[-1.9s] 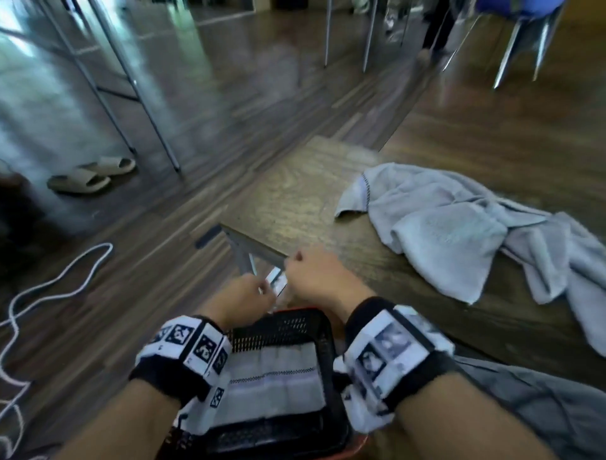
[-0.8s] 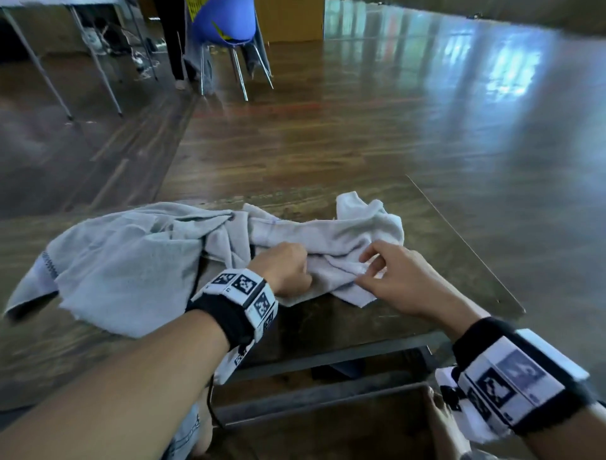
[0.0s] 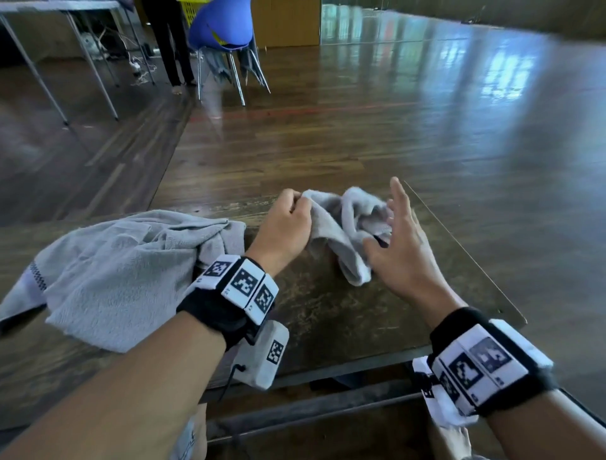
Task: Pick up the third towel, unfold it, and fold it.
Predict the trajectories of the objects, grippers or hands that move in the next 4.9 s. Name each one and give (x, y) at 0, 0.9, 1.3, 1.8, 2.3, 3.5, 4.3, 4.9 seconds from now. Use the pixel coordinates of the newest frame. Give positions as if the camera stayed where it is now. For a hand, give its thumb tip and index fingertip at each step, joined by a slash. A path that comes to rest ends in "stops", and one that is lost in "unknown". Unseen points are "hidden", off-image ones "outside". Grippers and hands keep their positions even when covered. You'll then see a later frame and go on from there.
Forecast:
light grey towel with checkered stripe: (348, 228) (357, 250) (346, 228) (354, 278) (348, 293) (314, 174) (317, 206) (327, 222)
left hand: (306, 193)/(313, 207) (347, 237)/(344, 225) (279, 175)/(281, 181) (311, 221)/(283, 246) (321, 250)/(300, 266) (262, 162)/(271, 156) (247, 228)/(250, 241) (251, 250)/(236, 265)
right hand: (361, 237)/(390, 178) (355, 224)/(347, 229) (399, 215)/(394, 230) (399, 230)/(413, 250) (371, 265)/(372, 275) (371, 147)/(356, 144) (405, 212)/(386, 208) (429, 242)/(426, 254)

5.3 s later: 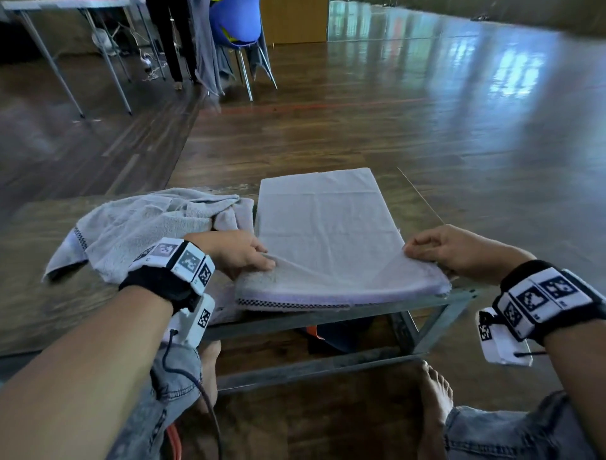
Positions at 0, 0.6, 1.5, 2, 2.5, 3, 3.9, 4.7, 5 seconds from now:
light grey towel with checkered stripe: (331, 242) (329, 248) (331, 264) (336, 259) (337, 264) (346, 265) (339, 262) stops
left hand: (276, 265)/(262, 270) (275, 253)/(265, 264) (276, 245)/(272, 252) (270, 198)/(259, 207) (323, 208)/(324, 202) (355, 216)/(350, 205) (351, 196)/(347, 198) (352, 193)/(344, 196) (352, 192)/(350, 193)
right hand: (401, 250)/(401, 264) (390, 250)/(392, 256) (385, 246)/(389, 253) (385, 200)/(395, 211) (358, 204)/(361, 205) (350, 214)/(351, 208) (363, 201)/(365, 191) (361, 198)/(360, 195) (360, 198)/(358, 196)

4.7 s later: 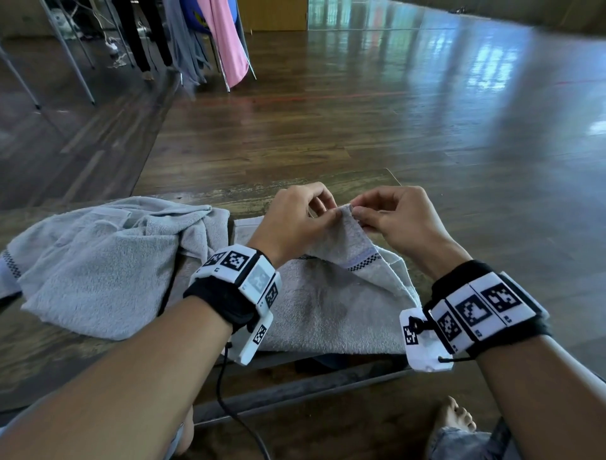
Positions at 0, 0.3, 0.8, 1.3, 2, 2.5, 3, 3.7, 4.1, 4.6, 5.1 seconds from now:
light grey towel with checkered stripe: (327, 289) (328, 289) (328, 290) (331, 291) (339, 279) (337, 281) (337, 287) (336, 208) (339, 241) (335, 276) (330, 266)
left hand: (342, 208)/(333, 211) (342, 207)/(339, 208) (344, 214)/(337, 214) (347, 232)/(340, 232) (272, 221)/(272, 225) (268, 217)/(263, 210) (262, 229)/(256, 231) (252, 222)/(250, 218) (245, 257)/(239, 259) (244, 257)/(242, 256) (254, 241)/(250, 244)
right hand: (351, 212)/(351, 210) (351, 212)/(348, 211) (332, 217)/(350, 216) (352, 214)/(359, 214) (430, 200)/(434, 208) (433, 209)/(437, 215) (425, 227)/(427, 234) (439, 212)/(441, 214) (433, 239)/(437, 246) (414, 230)/(415, 244) (392, 228)/(397, 240)

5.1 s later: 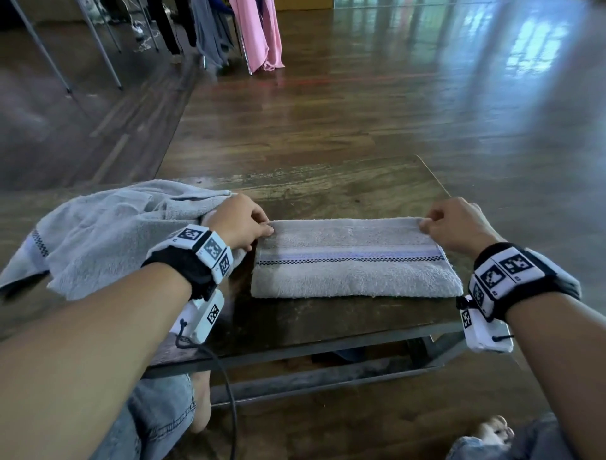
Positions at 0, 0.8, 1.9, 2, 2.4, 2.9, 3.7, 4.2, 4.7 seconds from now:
light grey towel with checkered stripe: (352, 258) (342, 192) (340, 223) (341, 222) (335, 223) (340, 267) (333, 266) (333, 266) (341, 259)
left hand: (273, 229)/(269, 232) (260, 221)/(259, 209) (259, 237)/(240, 244) (256, 232)/(234, 230) (285, 232)/(273, 229) (318, 260)/(281, 276) (316, 302)/(307, 236) (289, 317)/(277, 239) (283, 278)/(279, 261)
right hand: (422, 220)/(427, 233) (440, 212)/(430, 202) (433, 231)/(443, 240) (435, 223)/(447, 239) (417, 227)/(416, 222) (394, 263)/(404, 274) (338, 261)/(354, 224) (355, 251)/(398, 222) (357, 251)/(354, 223)

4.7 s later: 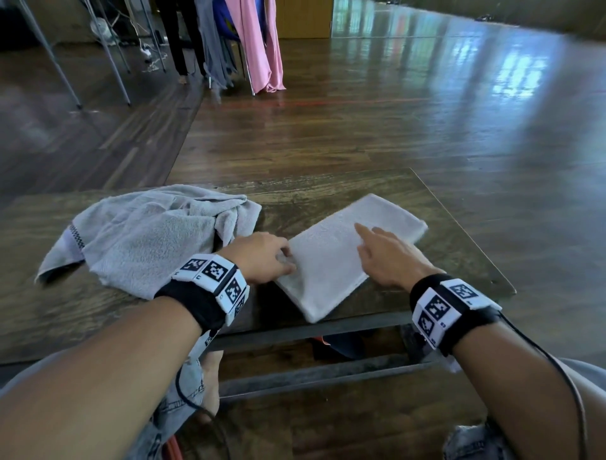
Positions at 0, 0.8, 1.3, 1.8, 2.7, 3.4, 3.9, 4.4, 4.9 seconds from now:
light grey towel with checkered stripe: (346, 253) (351, 248) (353, 240) (347, 257) (349, 260) (350, 263) (360, 270) (355, 269) (355, 269)
left hand: (296, 267)/(291, 254) (319, 284)/(324, 277) (319, 220)/(300, 239) (324, 238)/(308, 246) (317, 223)/(307, 230) (347, 231)/(340, 226) (359, 269)/(344, 237) (347, 259)/(336, 233) (344, 257)/(332, 232)
right hand: (360, 244)/(356, 222) (388, 313)/(374, 265) (391, 241)/(388, 249) (385, 226)/(395, 245) (383, 225)/(387, 240) (376, 235)/(384, 240) (372, 240)/(370, 235) (359, 260)/(376, 235) (369, 263)/(389, 240)

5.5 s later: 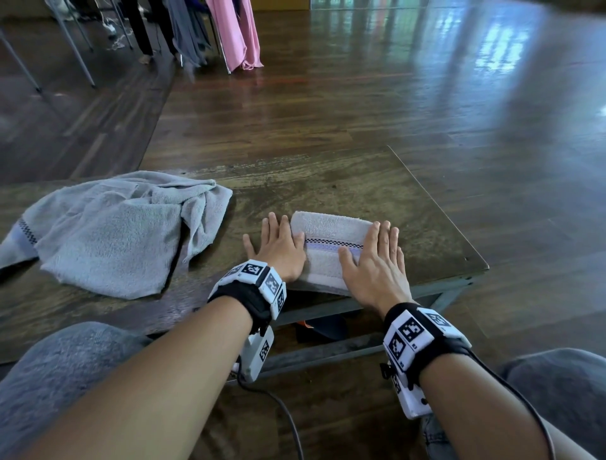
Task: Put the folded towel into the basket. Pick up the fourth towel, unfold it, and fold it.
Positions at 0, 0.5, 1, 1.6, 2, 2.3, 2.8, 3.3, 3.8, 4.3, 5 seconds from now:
light grey towel with checkered stripe: (329, 251) (314, 247) outside outside outside outside outside outside hidden hidden hidden
light grey towel with checkered stripe: (116, 232) (116, 232) (116, 232) (116, 232) (116, 232) (116, 232) (116, 232) (116, 232) (116, 232) (98, 218) (251, 181)
left hand: (299, 231)/(284, 216) (298, 220)/(291, 214) outside outside outside outside outside outside (69, 174)/(69, 200) (150, 188)/(151, 203) (249, 154)/(236, 173)
right hand: (344, 248)/(379, 223) (330, 231)/(359, 227) (0, 108)/(68, 104) outside outside outside outside outside (97, 136)/(98, 160) (190, 212)/(196, 206) (297, 141)/(292, 158)

